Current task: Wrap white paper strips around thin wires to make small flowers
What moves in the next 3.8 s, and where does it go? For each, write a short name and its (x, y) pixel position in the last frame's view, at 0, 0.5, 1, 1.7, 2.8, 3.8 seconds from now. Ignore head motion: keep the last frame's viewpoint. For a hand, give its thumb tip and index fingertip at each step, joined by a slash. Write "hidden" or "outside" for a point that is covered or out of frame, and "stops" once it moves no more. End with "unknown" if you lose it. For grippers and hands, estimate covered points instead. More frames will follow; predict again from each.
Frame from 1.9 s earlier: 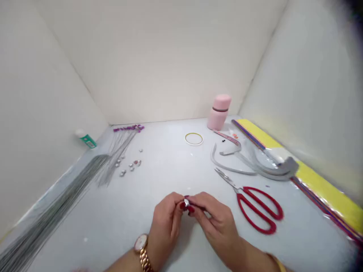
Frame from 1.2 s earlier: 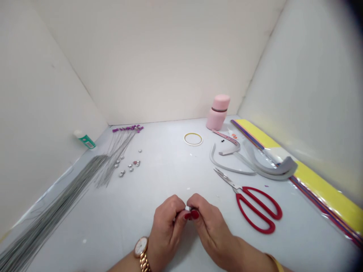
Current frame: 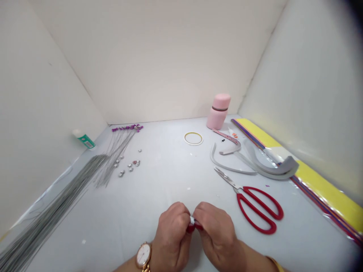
small folded white paper piece: (192, 221) (191, 217) (189, 212) (188, 203) (189, 199) (187, 195)
left hand: (187, 224)/(191, 236) (187, 219)/(190, 233) (187, 215)/(190, 227) (187, 209)/(191, 213) (184, 203)/(192, 197) (183, 198)/(190, 193)
right hand: (200, 221)/(193, 229) (194, 219)/(196, 232) (195, 213)/(195, 231) (193, 204)/(192, 220) (191, 195)/(188, 208) (189, 195)/(186, 199)

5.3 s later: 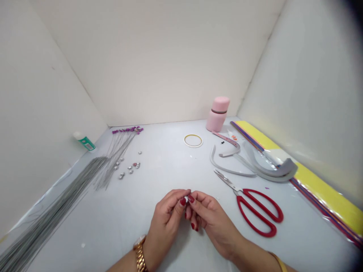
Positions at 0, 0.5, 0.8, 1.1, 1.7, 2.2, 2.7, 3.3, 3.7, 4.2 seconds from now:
left hand: (185, 201)/(192, 195) (182, 198)/(190, 199) (184, 200)/(192, 199) (183, 202)/(191, 197) (183, 194)/(186, 199) (184, 197)/(186, 203) (186, 199)/(187, 205) (184, 196)/(186, 201) (181, 198)/(185, 203) (185, 200)/(188, 200)
right hand: (190, 195)/(190, 208) (190, 195)/(190, 208) (189, 196)/(191, 209) (188, 201)/(187, 205) (188, 199)/(184, 197) (187, 200)/(183, 204) (189, 203)/(180, 203) (189, 199)/(181, 199) (185, 200)/(180, 203) (189, 196)/(188, 210)

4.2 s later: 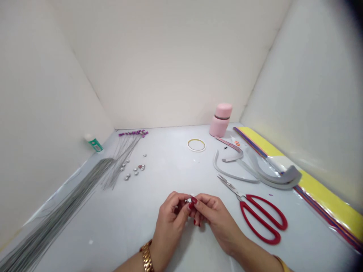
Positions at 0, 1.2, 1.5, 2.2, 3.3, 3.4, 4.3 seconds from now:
left hand: (190, 202)/(193, 202) (171, 210)/(178, 215) (176, 202)/(175, 200) (175, 201)/(176, 202) (175, 199)/(177, 203) stops
right hand: (194, 198)/(192, 211) (199, 209)/(198, 215) (192, 207)/(192, 213) (189, 209)/(187, 213) (188, 208)/(186, 214) (188, 208)/(187, 214) (189, 203)/(187, 208)

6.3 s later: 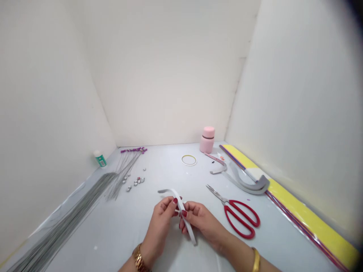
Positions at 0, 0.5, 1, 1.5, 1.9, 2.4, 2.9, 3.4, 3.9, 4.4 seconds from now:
thin bundle of white paper strips: (180, 203) (182, 210) (183, 215) (187, 218) (189, 219) (189, 220) (190, 219) (191, 213) (199, 190) (233, 169)
single white paper strip: hidden hidden hidden hidden hidden hidden hidden (182, 214) (176, 214) (161, 228)
left hand: (178, 199)/(184, 207) (181, 203)/(184, 212) (181, 205)/(179, 214) (178, 204)/(178, 214) (180, 204)/(178, 217) (180, 205)/(178, 216) (178, 204)/(180, 212) (182, 207)/(179, 219) (165, 197)/(167, 201) (157, 194)/(157, 199)
right hand: (182, 210)/(181, 215) (181, 213)/(182, 222) (182, 218)/(188, 228) (182, 211)/(182, 220) (183, 210)/(181, 218) (184, 212)/(181, 218) (183, 211)/(180, 215) (181, 218)/(180, 218) (197, 190)/(198, 197) (228, 172)/(228, 176)

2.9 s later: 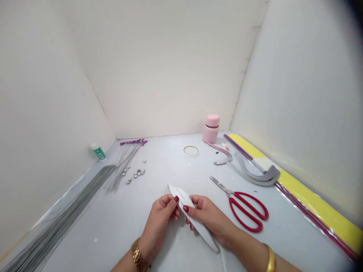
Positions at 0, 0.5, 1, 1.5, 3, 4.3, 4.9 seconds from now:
thin bundle of white paper strips: (192, 214) (193, 207) (202, 183) (241, 159) (230, 181) stops
single white paper strip: hidden (183, 208) (177, 208) (161, 223) (182, 202) (183, 189) (178, 189)
left hand: (179, 198)/(181, 206) (184, 201)/(181, 213) (165, 190)/(167, 195) (157, 187)/(157, 193) (184, 212)/(183, 194) (173, 197)/(177, 189) (170, 194)/(174, 196)
right hand: (185, 206)/(181, 209) (183, 213)/(181, 212) (199, 183)/(201, 191) (235, 163)/(234, 167) (196, 198)/(185, 195) (195, 191)/(193, 198) (180, 191)/(182, 194)

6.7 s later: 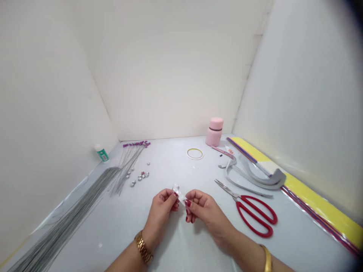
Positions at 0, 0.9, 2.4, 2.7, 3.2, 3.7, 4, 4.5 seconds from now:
single white paper strip: (179, 193) (187, 199) (191, 206) (190, 205) (191, 202) stops
left hand: (179, 194)/(178, 201) (185, 200)/(185, 207) (189, 207)/(191, 222) (187, 207)/(190, 212) (190, 206)/(193, 218) (190, 207)/(191, 208) (186, 205)/(191, 212) (188, 207)/(192, 218)
right hand: (187, 200)/(186, 202) (186, 199)/(188, 196) (191, 192)/(191, 203) (189, 195)/(191, 207) stops

